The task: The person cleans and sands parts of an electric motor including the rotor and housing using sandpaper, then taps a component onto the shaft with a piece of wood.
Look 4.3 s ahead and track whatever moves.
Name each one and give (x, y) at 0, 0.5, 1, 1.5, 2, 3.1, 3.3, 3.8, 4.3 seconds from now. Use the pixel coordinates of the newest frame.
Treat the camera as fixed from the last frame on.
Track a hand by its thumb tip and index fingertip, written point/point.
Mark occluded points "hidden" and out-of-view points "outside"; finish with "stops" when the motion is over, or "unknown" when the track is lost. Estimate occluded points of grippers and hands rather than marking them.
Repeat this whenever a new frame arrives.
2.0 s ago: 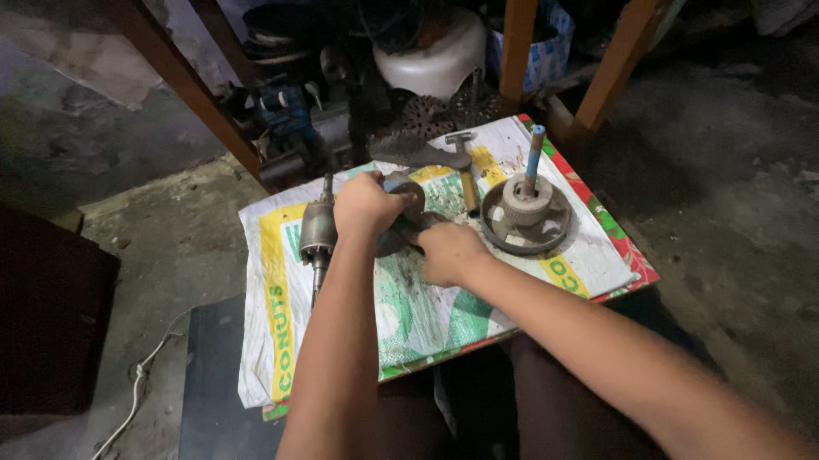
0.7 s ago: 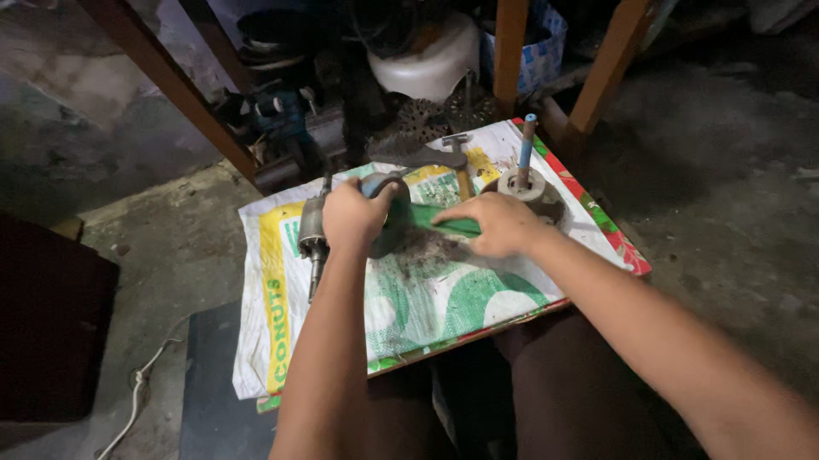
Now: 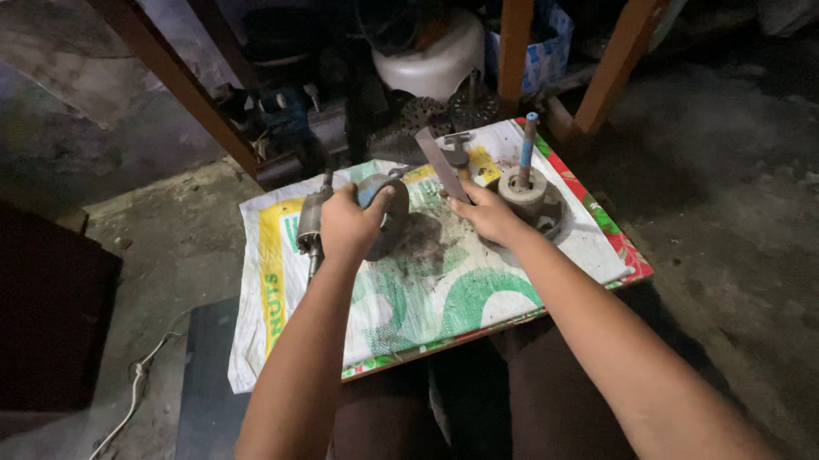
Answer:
round blue-grey motor end cover: (383, 216) (414, 229) (410, 235) (406, 236) (404, 237) (398, 241) (401, 240) (406, 241) (403, 234)
green-backed sandpaper strip: (443, 167) (435, 190) (433, 210) (435, 215) (423, 202) (422, 201) (424, 204) (429, 221) (431, 236)
left hand: (391, 190)/(362, 195) (381, 189)/(366, 215) (435, 259)/(370, 210) (431, 266)/(369, 213) (427, 271)/(380, 219) (423, 270)/(394, 224) (429, 273)/(372, 214) (426, 269)/(369, 219) (427, 271)/(363, 214)
right hand: (451, 206)/(449, 187) (445, 205)/(441, 188) (435, 220)/(431, 195) (438, 239)/(430, 216) (427, 218)/(420, 197) (424, 220)/(421, 198) (426, 225)/(422, 203) (427, 255)/(430, 218) (423, 278)/(425, 227)

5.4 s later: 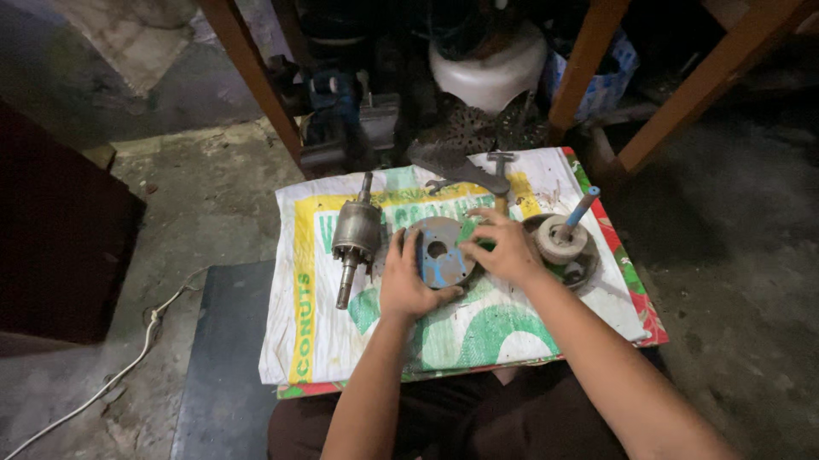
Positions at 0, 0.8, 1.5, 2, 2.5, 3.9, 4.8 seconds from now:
green-backed sandpaper strip: (476, 234) (478, 239) (478, 256) (472, 260) (475, 246) (475, 259) (471, 250)
left hand: (459, 294)/(414, 230) (439, 286)/(417, 220) (458, 287)/(422, 226) (453, 290)/(422, 228) (456, 291)/(424, 230) (455, 288)/(437, 253) (455, 289)/(435, 255)
right hand: (461, 251)/(469, 244) (466, 243)/(474, 222) (462, 258)/(475, 249) (460, 261)/(472, 250) (461, 249)/(476, 238) (460, 262)/(475, 251) (455, 268)/(465, 240)

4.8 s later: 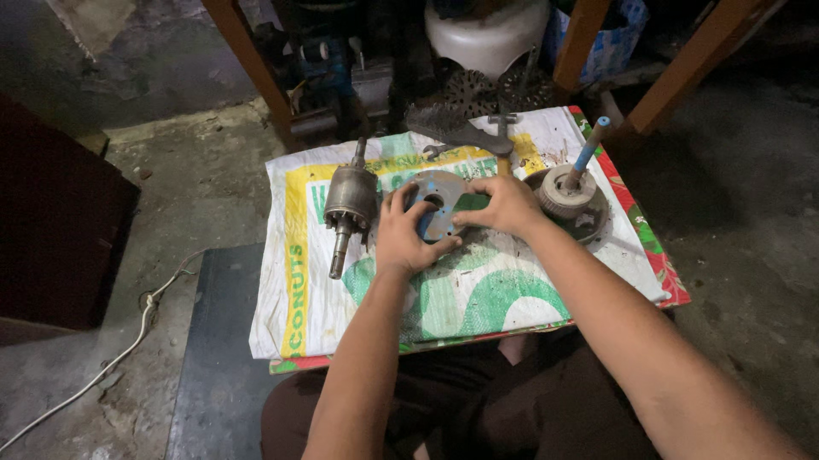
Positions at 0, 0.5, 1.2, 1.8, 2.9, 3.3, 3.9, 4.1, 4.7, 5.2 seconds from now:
green-backed sandpaper strip: (473, 204) (474, 204) (483, 197) (481, 197) (478, 211) (475, 202) (478, 197) (481, 194) (493, 179) (488, 185)
left hand: (456, 244)/(435, 210) (456, 243)/(438, 209) (458, 248)/(439, 211) (457, 246)/(437, 210) (456, 246)/(437, 210) (456, 245)/(437, 208) (457, 251)/(439, 206) (458, 247)/(435, 203) (436, 185)/(427, 188) (446, 181)/(433, 158)
right hand: (456, 224)/(467, 196) (456, 221)/(470, 199) (463, 206)/(484, 184) (462, 208)/(481, 189) (459, 217)/(477, 203) (459, 209)/(479, 192) (463, 200)/(481, 186) (464, 197)/(482, 185) (486, 165)/(494, 160) (477, 173)/(486, 173)

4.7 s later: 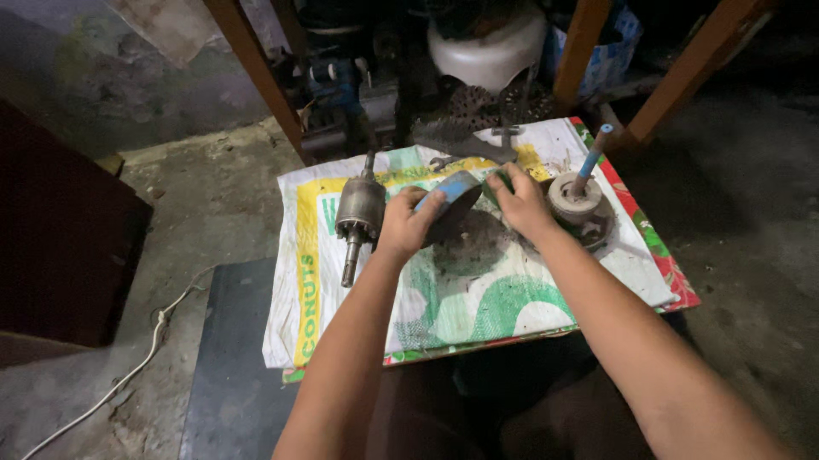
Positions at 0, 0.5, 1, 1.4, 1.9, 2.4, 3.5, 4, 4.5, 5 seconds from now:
round blue-grey motor end cover: (449, 207) (445, 203) (439, 205) (438, 211) (449, 223) stops
green-backed sandpaper strip: (498, 188) (493, 194) (483, 207) (483, 211) (455, 207) (470, 230) (463, 221) (452, 214) (458, 204) (450, 197)
left hand: (443, 194)/(434, 198) (452, 190)/(440, 169) (418, 187)/(412, 185) (413, 205)/(406, 199) (419, 207)/(412, 203) stops
right hand: (490, 175)/(498, 169) (482, 183)/(490, 182) (473, 205)/(490, 192) (471, 209)/(480, 198) (450, 200)/(454, 192) (468, 245)/(480, 227) (453, 202)/(464, 184) (447, 232)/(450, 205) (458, 219)/(447, 209) (458, 217)/(447, 208)

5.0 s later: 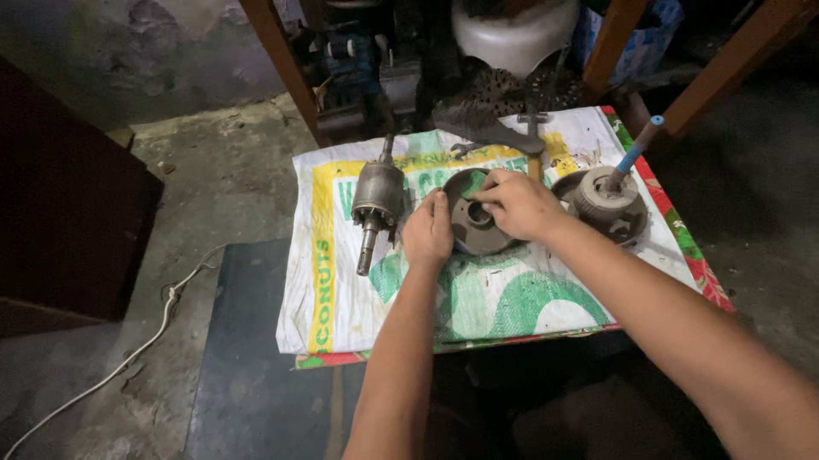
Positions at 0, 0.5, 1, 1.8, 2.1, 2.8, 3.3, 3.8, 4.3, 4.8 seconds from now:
green-backed sandpaper strip: (477, 185) (475, 189) (463, 187) (475, 191) (464, 199) (506, 238) (474, 205) (482, 205) (489, 204) (446, 185)
right hand: (485, 206)/(473, 197) (472, 211)/(462, 203) (470, 215)/(458, 212) (479, 204)/(470, 180) (466, 208)/(459, 199) (518, 233)/(513, 232) (499, 213)/(491, 201) (487, 232)/(479, 232) (493, 204)/(496, 198) (462, 188)/(461, 187)

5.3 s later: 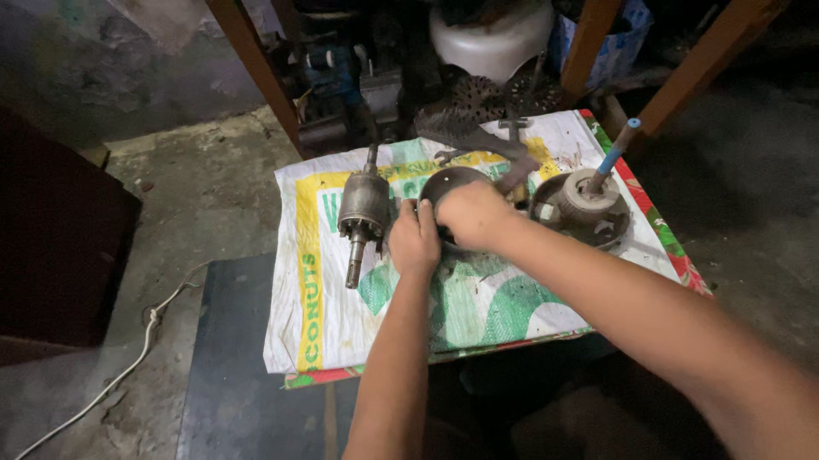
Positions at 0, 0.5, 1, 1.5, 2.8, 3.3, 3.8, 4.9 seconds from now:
green-backed sandpaper strip: (508, 180) (451, 178) (534, 223) (567, 222) (501, 194) (489, 203) (486, 197) (538, 227)
left hand: (424, 202)/(418, 205) (426, 199)/(420, 206) (427, 201)/(423, 211) (426, 202)/(422, 213) (439, 215)/(420, 212) stops
right hand: (456, 228)/(446, 226) (446, 186)/(449, 177) (449, 213)/(446, 213) (478, 226)/(478, 216) (483, 197)/(490, 190) (478, 206)/(482, 198) (479, 204)/(481, 197) (468, 199)/(469, 198)

